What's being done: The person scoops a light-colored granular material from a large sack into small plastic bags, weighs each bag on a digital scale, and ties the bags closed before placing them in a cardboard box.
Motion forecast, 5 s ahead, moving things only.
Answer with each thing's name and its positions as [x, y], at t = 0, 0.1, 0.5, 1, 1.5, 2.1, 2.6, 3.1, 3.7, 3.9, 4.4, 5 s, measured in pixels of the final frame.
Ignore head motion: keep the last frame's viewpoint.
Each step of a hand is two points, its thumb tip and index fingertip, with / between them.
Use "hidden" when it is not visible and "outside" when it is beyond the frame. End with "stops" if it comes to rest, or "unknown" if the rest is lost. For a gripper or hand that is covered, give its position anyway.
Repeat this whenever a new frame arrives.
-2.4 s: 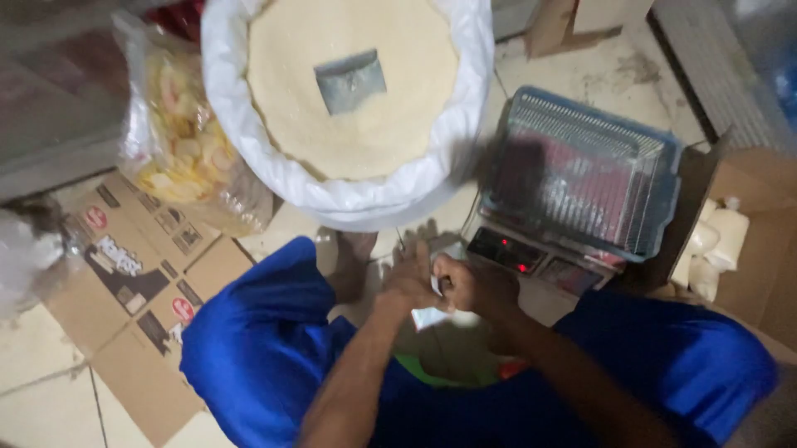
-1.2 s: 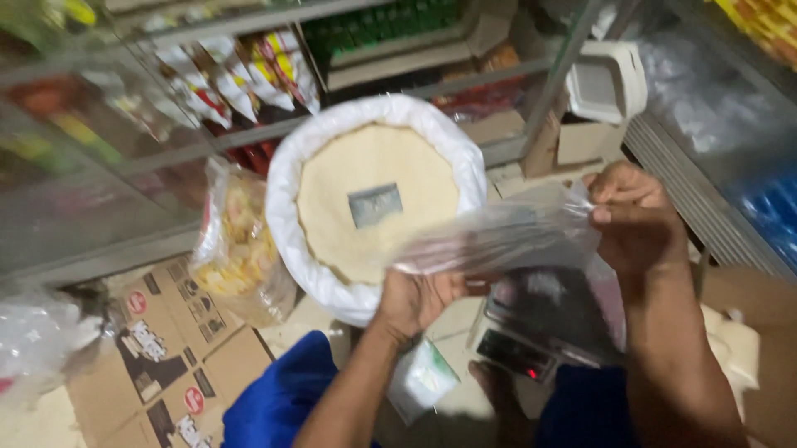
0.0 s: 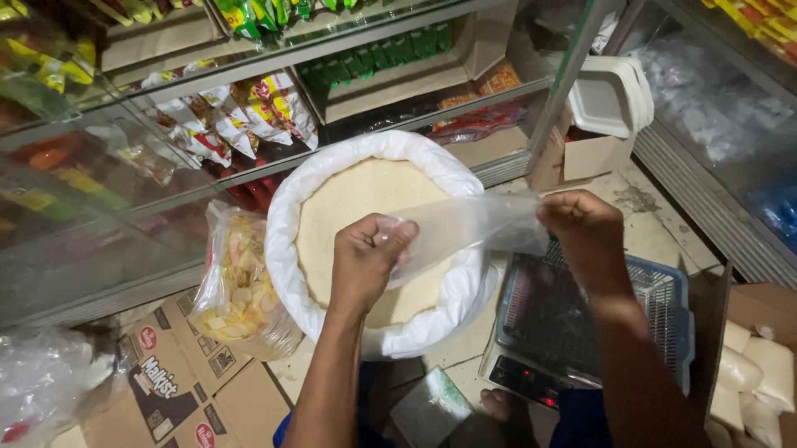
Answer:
small clear plastic bag: [467, 227] [462, 223] [489, 297] [471, 314] [450, 241] [486, 238] [503, 207] [479, 199] [481, 241] [472, 247] [478, 237] [471, 222]
left hand: [418, 227]/[409, 233] [410, 221]/[410, 223] [435, 285]/[426, 304] [441, 220]/[440, 227] [411, 223]/[408, 234] [471, 243]/[447, 256] [473, 224]/[464, 241] [459, 243]/[468, 238] [463, 230]/[468, 222] [451, 222]/[458, 236] [443, 218]/[453, 218] [452, 239]/[448, 226]
right hand: [539, 208]/[544, 199] [536, 205]/[543, 196] [542, 186]/[539, 181] [490, 209]/[480, 211] [509, 216]/[508, 223] [499, 235]/[488, 225] [493, 254]/[491, 222] [530, 206]/[526, 203] [495, 225]/[483, 221] [491, 225]/[489, 242] [503, 213]/[503, 252] [455, 256]/[493, 207]

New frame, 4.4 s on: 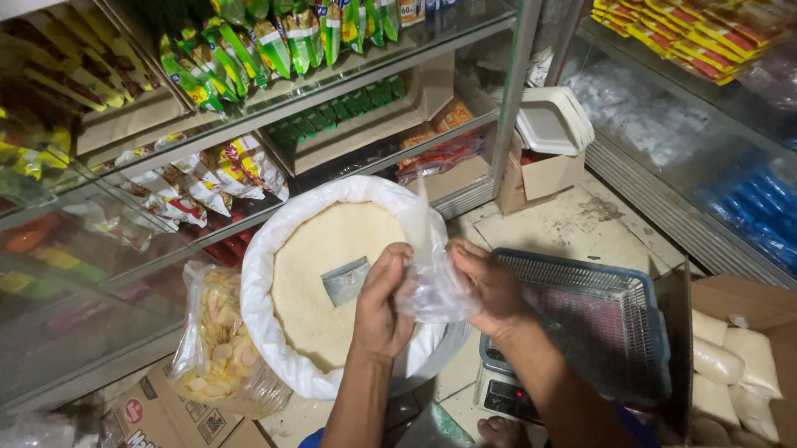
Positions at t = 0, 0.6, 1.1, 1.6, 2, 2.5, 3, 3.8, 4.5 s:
small clear plastic bag: [431, 268] [427, 254] [415, 257] [401, 255] [352, 273] [230, 280] [214, 290] [219, 292] [230, 293]
metal scoop: [346, 281] [346, 281] [346, 281] [346, 281] [346, 281] [346, 281] [333, 284] [357, 279] [344, 298]
left hand: [399, 254]/[410, 252] [413, 272]/[407, 260] [399, 280]/[379, 249] [370, 276]/[373, 269] [332, 279]/[322, 245] [196, 289]/[176, 292] [182, 289]/[173, 292] [181, 291]/[179, 274] [187, 294]/[199, 279]
right hand: [448, 243]/[452, 279] [416, 288]/[445, 238] [445, 266]/[443, 283] [433, 262]/[431, 272] [387, 278]/[361, 269] [354, 259]/[345, 253] [351, 260]/[355, 269] [382, 264]/[391, 264] [350, 294]/[358, 289]

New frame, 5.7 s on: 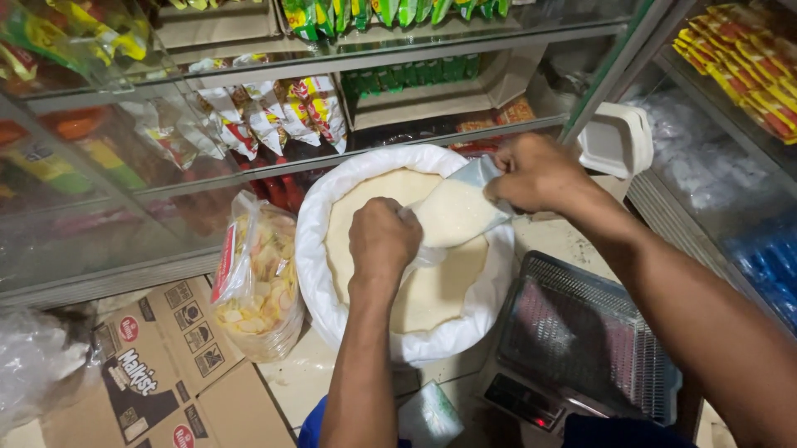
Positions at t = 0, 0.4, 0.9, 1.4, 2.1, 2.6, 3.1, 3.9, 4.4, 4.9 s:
small clear plastic bag: [421, 249] [412, 254] [400, 234] [386, 221] [380, 231] [397, 232] [412, 255] [394, 226] [383, 236] [380, 226]
metal scoop: [463, 203] [432, 193] [451, 148] [436, 257] [431, 256] [482, 185] [432, 181] [449, 170] [428, 219] [440, 234]
left hand: [402, 217]/[402, 222] [398, 206]/[405, 206] [369, 192]/[382, 205] [346, 183]/[359, 177] [347, 188]/[360, 188] [370, 189]/[376, 213] [393, 192]/[403, 204] [360, 188]/[374, 202] [358, 198]/[368, 195] [350, 185]/[359, 190]
right hand: [497, 195]/[509, 195] [454, 173]/[458, 163] [485, 132]/[495, 102] [449, 243]/[448, 237] [445, 245]/[446, 247] [505, 172]/[511, 176] [475, 168]/[457, 161] [476, 149]/[493, 134] [437, 208]/[445, 211] [445, 237]/[448, 234]

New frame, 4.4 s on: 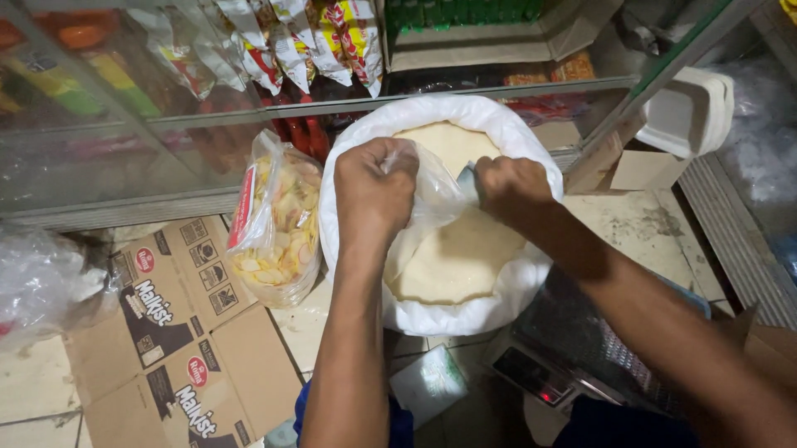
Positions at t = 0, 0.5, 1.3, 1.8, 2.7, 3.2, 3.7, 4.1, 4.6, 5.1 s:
small clear plastic bag: [427, 199] [428, 188] [445, 200] [463, 224] [446, 188] [438, 184] [442, 195] [463, 212] [455, 217] [438, 189]
metal scoop: [470, 183] [477, 200] [544, 156] [505, 148] [500, 188] [447, 244] [521, 193] [528, 130] [474, 178] [495, 158]
left hand: [404, 152]/[415, 150] [400, 136]/[408, 143] [425, 141]/[436, 157] [452, 149]/[465, 157] [416, 143]/[431, 142] [402, 135]/[414, 133] [417, 146]/[430, 148] [445, 142]/[460, 158] [442, 147]/[440, 146] [401, 142]/[418, 146]
right hand: [481, 172]/[489, 175] [482, 204]/[486, 201] [576, 142]/[588, 145] [540, 128]/[542, 124] [532, 182]/[532, 175] [459, 237]/[459, 233] [555, 172]/[553, 174] [576, 111]/[588, 110] [490, 128]/[492, 128] [524, 162]/[534, 157]

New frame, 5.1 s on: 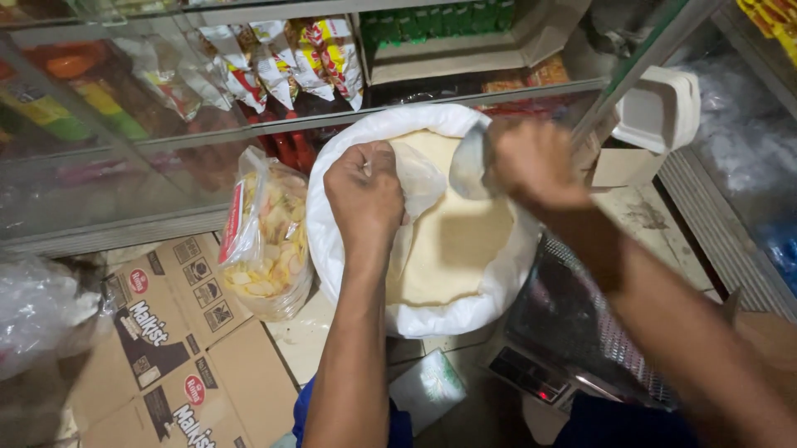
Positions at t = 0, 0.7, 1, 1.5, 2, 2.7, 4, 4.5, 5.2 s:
small clear plastic bag: [416, 193] [407, 191] [410, 196] [422, 203] [434, 223] [419, 205] [426, 203] [440, 237] [421, 206]
metal scoop: [473, 162] [451, 214] [463, 216] [509, 137] [445, 160] [480, 169] [517, 149] [464, 153] [487, 175]
left hand: [377, 150]/[394, 154] [364, 150]/[379, 148] [370, 154]/[384, 154] [394, 154]/[408, 165] [409, 152]/[424, 170] [381, 153]/[393, 154] [389, 154]/[399, 152] [416, 156]/[433, 164] [385, 153]/[394, 155]
right hand: [501, 163]/[510, 159] [469, 210]/[472, 211] [485, 205]/[494, 206] [543, 123]/[570, 119] [485, 115]/[460, 107] [516, 164]/[523, 157] [557, 122]/[559, 134] [533, 124]/[500, 131] [520, 167]/[527, 162]

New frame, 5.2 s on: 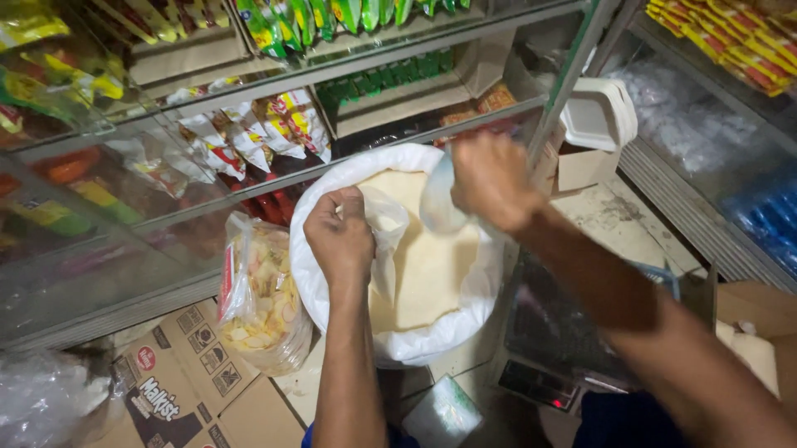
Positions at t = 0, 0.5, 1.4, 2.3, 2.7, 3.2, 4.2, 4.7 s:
small clear plastic bag: [386, 234] [386, 241] [400, 211] [376, 217] [452, 192] [606, 296] [604, 336] [574, 329]
metal scoop: [442, 197] [433, 257] stops
left hand: [346, 193]/[354, 193] [348, 188]/[358, 187] [386, 157]/[386, 147] [327, 174]/[318, 168] [411, 136]/[390, 169] [586, 262]/[577, 266] [588, 310]/[561, 298] [590, 337]/[566, 326]
right hand: [469, 185]/[474, 179] [389, 205]/[400, 214] [407, 144]/[414, 135] [400, 171]/[375, 156] [511, 140]/[489, 119] [639, 278]/[640, 268] [637, 310]/[638, 321] [587, 337]/[592, 328]

